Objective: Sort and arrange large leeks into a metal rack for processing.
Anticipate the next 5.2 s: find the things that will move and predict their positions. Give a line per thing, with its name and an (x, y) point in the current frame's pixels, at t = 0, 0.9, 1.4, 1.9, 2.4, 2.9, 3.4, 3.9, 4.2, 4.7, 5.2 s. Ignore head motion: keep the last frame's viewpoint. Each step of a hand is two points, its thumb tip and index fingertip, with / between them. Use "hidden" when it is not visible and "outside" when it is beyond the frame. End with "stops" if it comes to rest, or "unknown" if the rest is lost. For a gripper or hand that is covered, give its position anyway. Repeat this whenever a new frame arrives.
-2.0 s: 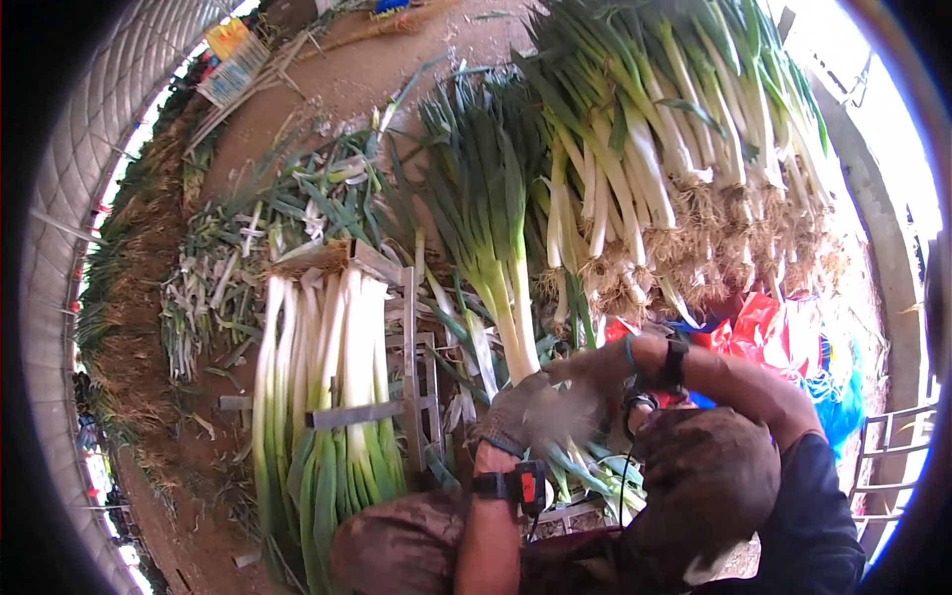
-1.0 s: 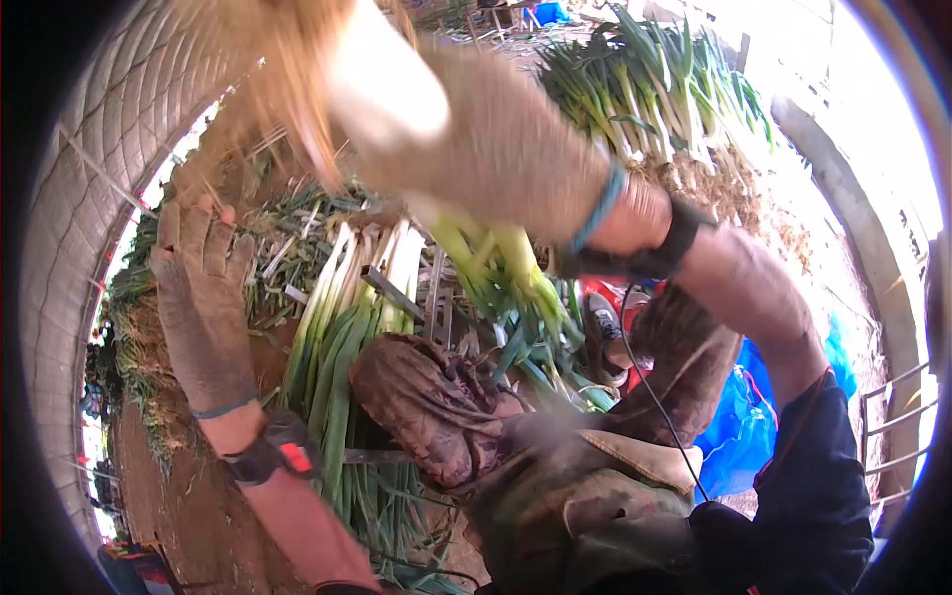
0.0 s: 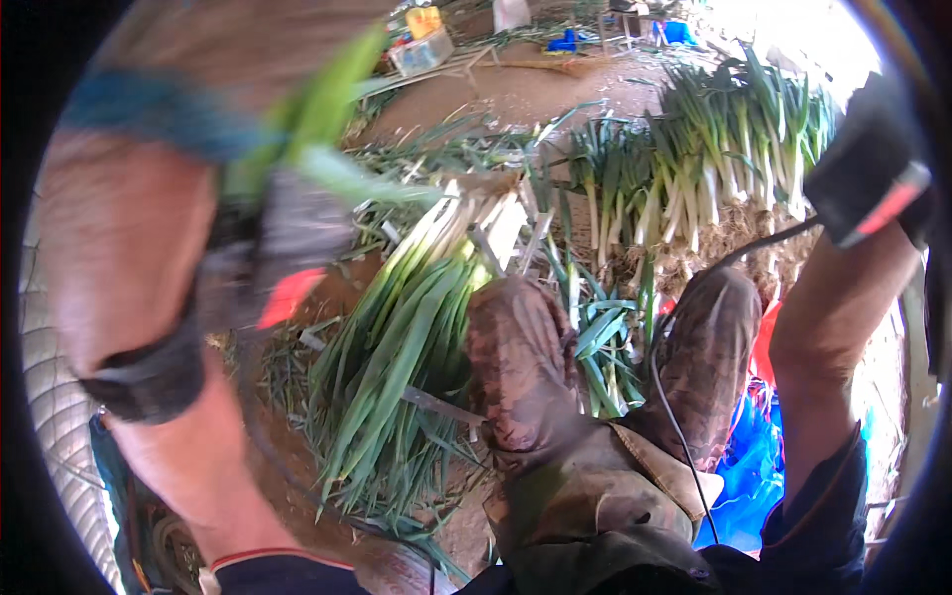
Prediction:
bunch of large leeks: (320, 97) (436, 253) (421, 253) stops
slender leek: hidden hidden (608, 188) (559, 203) (556, 201) (578, 227) stops
large leek: hidden hidden hidden hidden hidden (589, 161) (557, 226) stops
left hand: (319, 186)/(244, 57) (436, 254)/(427, 220) (446, 243)/(441, 217) (460, 230)/(447, 211) (457, 231)/(445, 213) (449, 240)/(443, 218) (461, 230)/(449, 211) stops
right hand: (608, 215)/(602, 162) (596, 269)/(602, 262) (594, 218)/(597, 202) (559, 230)/(574, 210) (563, 233)/(572, 224) (590, 192)/(596, 193) (566, 257)/(575, 253) (598, 208)/(607, 192) (592, 223)/(604, 218) (606, 193)/(614, 197) (601, 216)/(613, 225)

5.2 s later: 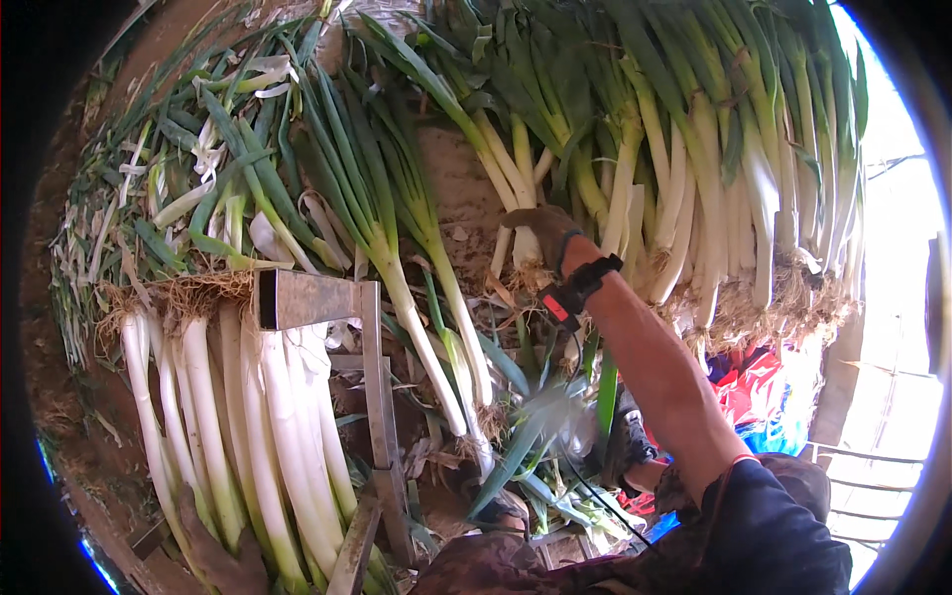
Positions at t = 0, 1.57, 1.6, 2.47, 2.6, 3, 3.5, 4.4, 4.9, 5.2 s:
bunch of large leeks: (503, 161) outside outside hidden hidden outside outside hidden hidden hidden
left hand: (237, 514)/(178, 479) outside outside unknown
right hand: (497, 222)/(515, 221) outside outside unknown

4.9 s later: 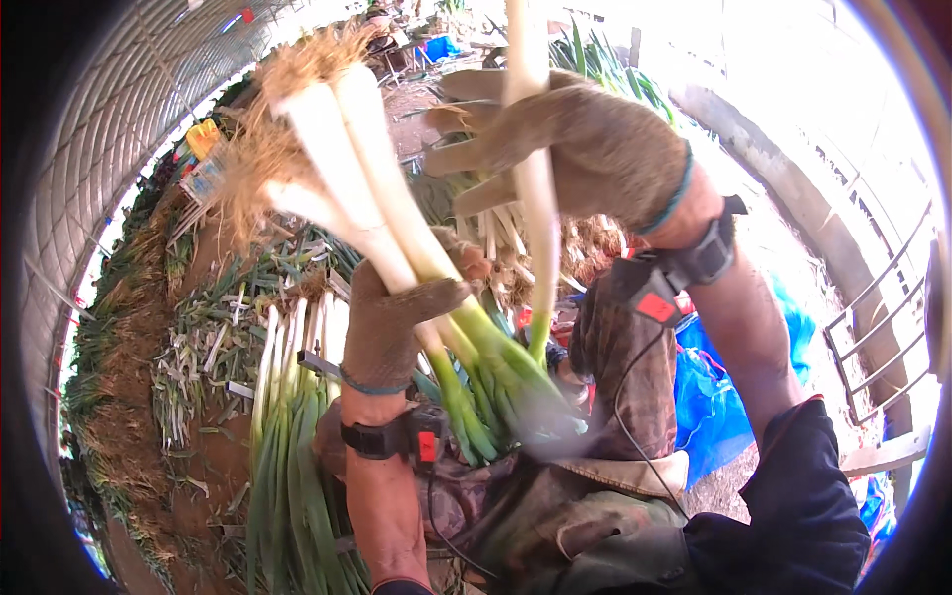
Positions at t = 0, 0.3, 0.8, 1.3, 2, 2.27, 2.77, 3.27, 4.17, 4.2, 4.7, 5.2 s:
bunch of large leeks: (439, 290) (474, 275) (469, 284) (499, 240) (441, 270) (369, 284) (45, 347) (251, 398) (251, 374) (251, 373) (255, 385) (259, 375)
left hand: (462, 289)/(446, 236) (499, 288)/(491, 247) (423, 275)/(441, 257) (219, 230)/(239, 196) (541, 329)/(438, 301) (470, 265)/(357, 239) unknown
right hand: (485, 138)/(454, 124) (432, 228)/(406, 213) (398, 228)/(400, 175) (396, 180)/(411, 132) (366, 262)/(371, 224) (255, 218)/(227, 194) (223, 318)/(202, 290) (332, 300)/(335, 295) (284, 357)/(269, 332) (286, 357)/(270, 332) (284, 373)/(265, 348) (291, 367)/(269, 342)

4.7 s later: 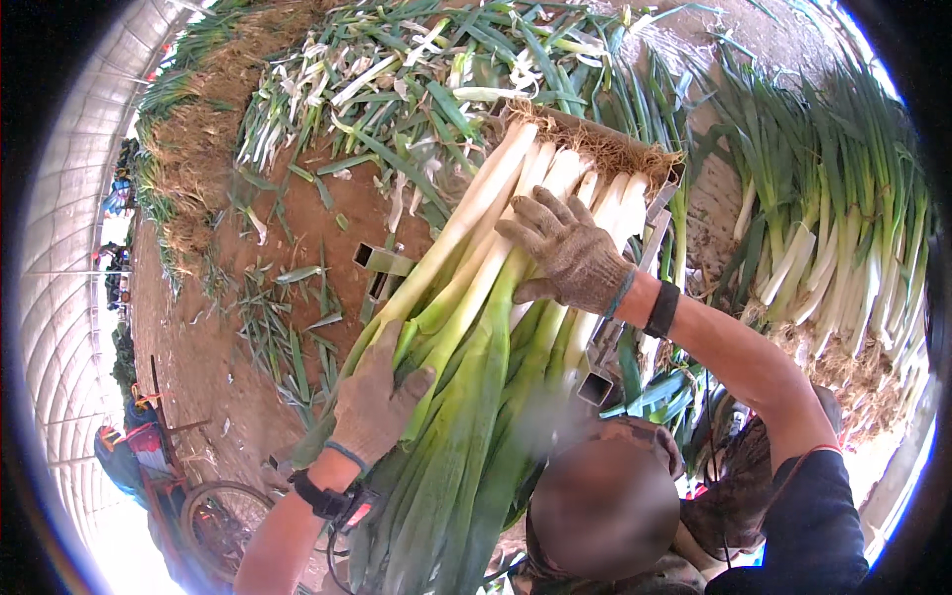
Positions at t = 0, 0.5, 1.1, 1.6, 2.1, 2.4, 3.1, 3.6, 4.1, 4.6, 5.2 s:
bunch of large leeks: (443, 295) (463, 289) (455, 285) (460, 271) (483, 270) (477, 270) (454, 278) (454, 270) (468, 261) (460, 250) (453, 255)
left hand: (424, 368)/(390, 320) (403, 366)/(398, 313) (350, 383)/(351, 307) (396, 396)/(400, 296) (515, 421)/(521, 344) (506, 424)/(515, 362) (423, 421)/(377, 352) (431, 376)/(413, 319) (463, 237)/(456, 224) (455, 232)/(456, 219) (453, 237)/(447, 208)
right hand: (516, 299)/(501, 220) (538, 301)/(523, 226) (539, 318)/(516, 274) (508, 287)/(501, 253) (606, 260)/(610, 256) (586, 269)/(612, 255) (508, 301)/(487, 233) (509, 289)/(491, 223) (526, 285)/(511, 218) (508, 272)/(491, 207) (501, 266)/(485, 204)

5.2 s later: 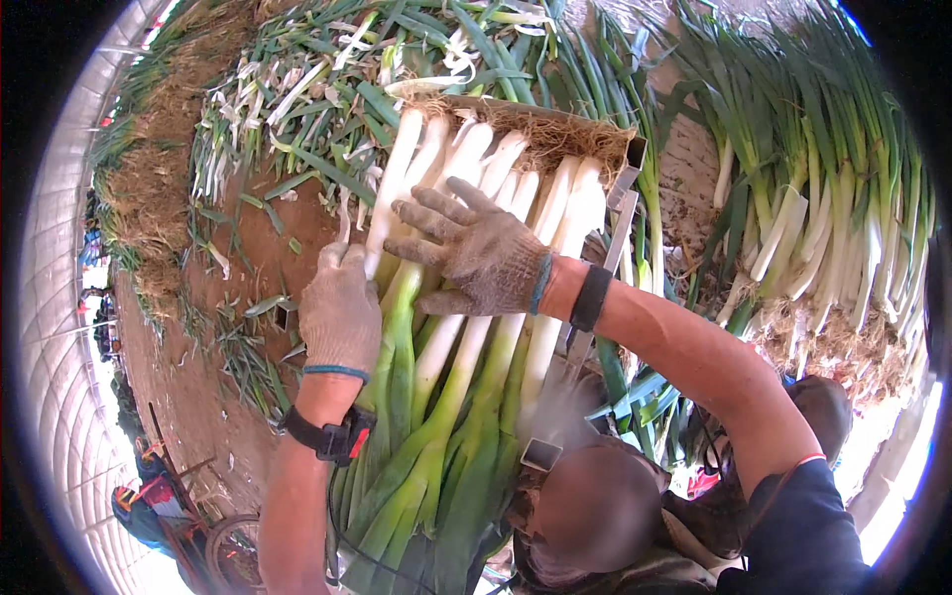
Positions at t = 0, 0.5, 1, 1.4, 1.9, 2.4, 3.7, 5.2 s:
bunch of large leeks: (390, 283) (380, 313) (389, 276) stops
bunch of large leeks: hidden hidden hidden hidden (859, 243) (800, 336) (731, 497) (757, 448)
left hand: (366, 282)/(355, 248) (418, 498)/(355, 432) (409, 456)/(371, 410) (429, 449)/(412, 406) (401, 458)/(369, 408) (690, 509)/(709, 434) (721, 428)/(714, 406) (757, 474)/(758, 462)
right hand: (422, 309)/(391, 238) (420, 312)/(376, 247) (422, 306)/(387, 238) (752, 265)/(761, 243) (846, 282)/(854, 272) (765, 398)/(766, 387) (701, 591)/(723, 570) (753, 547)/(752, 528)

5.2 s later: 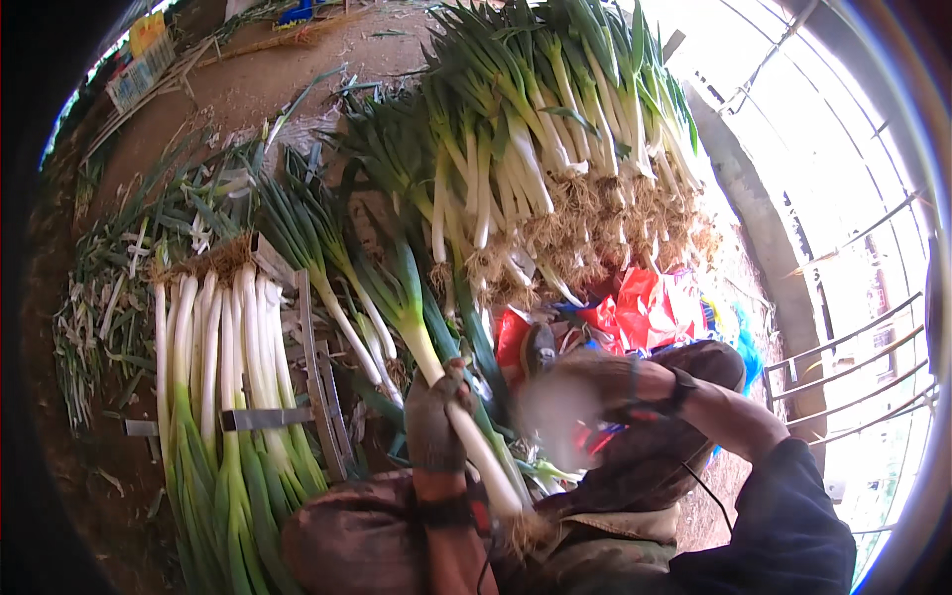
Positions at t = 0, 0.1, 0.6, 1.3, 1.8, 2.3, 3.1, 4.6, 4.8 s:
bunch of large leeks: (424, 354) (410, 332) (399, 317) (381, 332) (426, 365) (370, 325) (398, 335) (502, 477) (539, 535)
left hand: (448, 371)/(451, 364) (447, 368)/(433, 344) (456, 361)/(454, 360) (429, 369)/(435, 366) (473, 416)/(484, 406) (449, 391)/(435, 359) (465, 372)/(451, 364) (553, 516)/(555, 506) (549, 556)/(554, 540)
right hand: (553, 428)/(534, 416) (529, 353)/(521, 338) (417, 239)/(433, 235) (461, 297)/(465, 299) (509, 480)/(508, 477) (456, 319)/(458, 304) (486, 219)/(494, 220) (535, 447)/(498, 424) (545, 565)/(510, 570)

